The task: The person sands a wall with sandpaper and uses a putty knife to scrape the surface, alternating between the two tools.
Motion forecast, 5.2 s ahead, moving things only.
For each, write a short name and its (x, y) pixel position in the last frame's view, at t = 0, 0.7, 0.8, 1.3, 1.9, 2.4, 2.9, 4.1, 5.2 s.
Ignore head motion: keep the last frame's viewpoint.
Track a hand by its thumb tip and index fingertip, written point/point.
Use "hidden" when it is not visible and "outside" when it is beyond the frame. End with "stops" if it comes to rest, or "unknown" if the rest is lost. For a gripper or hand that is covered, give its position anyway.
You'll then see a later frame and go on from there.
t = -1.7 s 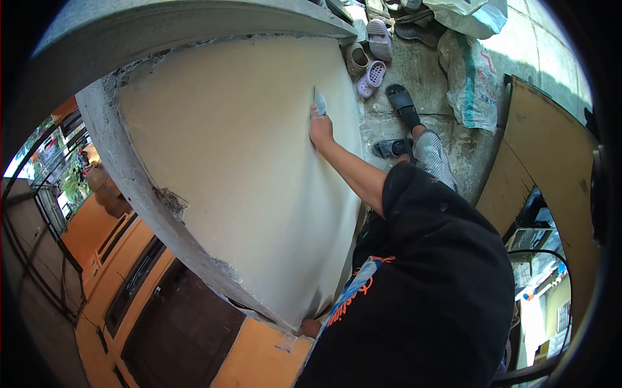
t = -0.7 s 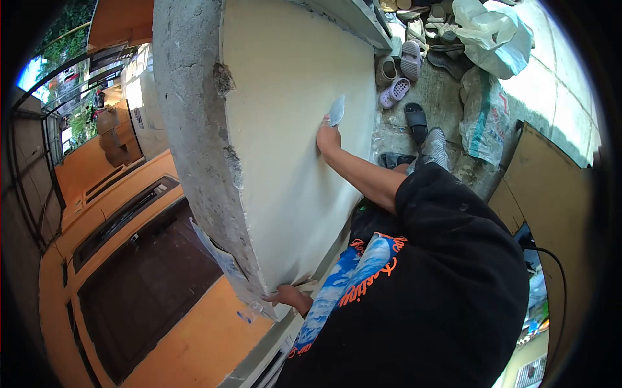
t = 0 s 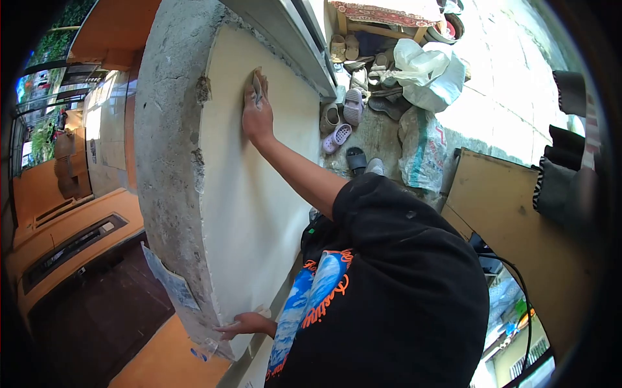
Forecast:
dark gray folded sandpaper sheet: (257, 88) (270, 91) (274, 91) (277, 120) (266, 167) (259, 209) (295, 254) (322, 186) (318, 157)
light gray worn sandpaper piece: (251, 316) (249, 315) (249, 315) (248, 315) (244, 320) (243, 329) (264, 314) (200, 298) (212, 237)
left hand: (235, 321)/(212, 329) (233, 318)/(215, 327) (231, 316)/(212, 326) (231, 320)/(215, 332) (234, 323)/(214, 331) (246, 326)/(224, 332) (248, 320)/(248, 308) (207, 315)/(194, 312) (248, 235)/(228, 243)
right hand: (245, 92)/(261, 74) (263, 91)/(264, 94) (267, 95)/(261, 103) (264, 122)/(263, 125) (254, 145)/(262, 139) (250, 224)/(257, 218) (294, 265)/(299, 249) (318, 190)/(319, 185) (312, 160)/(308, 171)

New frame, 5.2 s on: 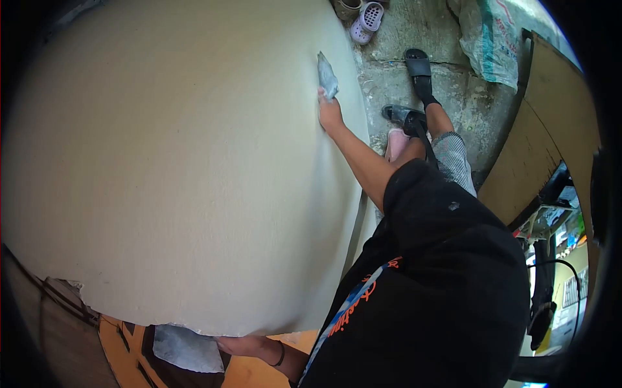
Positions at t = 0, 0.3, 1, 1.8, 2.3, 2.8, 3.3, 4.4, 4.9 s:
dark gray folded sandpaper sheet: (327, 77) (334, 73) (322, 84) (280, 248) (294, 326) (309, 328) (311, 322) (235, 341) (229, 342)
light gray worn sandpaper piece: (188, 348) (188, 348) (183, 340) (197, 346) (294, 324) (291, 327) (295, 320) (143, 265) (106, 237)
left hand: (222, 318)/(212, 319) (223, 319)/(213, 322) (211, 322)/(204, 318) (218, 356)/(215, 338) (298, 331)/(293, 318) (302, 331)/(305, 321) (304, 324)/(307, 315) (229, 337)/(224, 339) (222, 337)/(220, 338)
right hand: (317, 88)/(318, 99) (326, 81)/(326, 90) (317, 97)/(319, 109) (269, 263)/(282, 228) (284, 341)/(284, 321) (277, 339)/(277, 323) (300, 325)/(285, 319) (138, 290)/(119, 245) (117, 261)/(104, 213)

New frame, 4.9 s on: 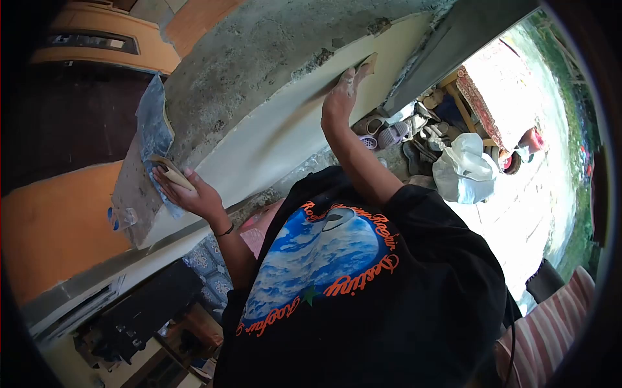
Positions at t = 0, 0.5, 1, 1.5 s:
light gray worn sandpaper piece: (364, 68) (397, 55) (392, 49) (391, 50)
right hand: (351, 69)/(366, 66) (389, 51)/(387, 51) (391, 42)/(385, 40) (390, 45)/(388, 41)

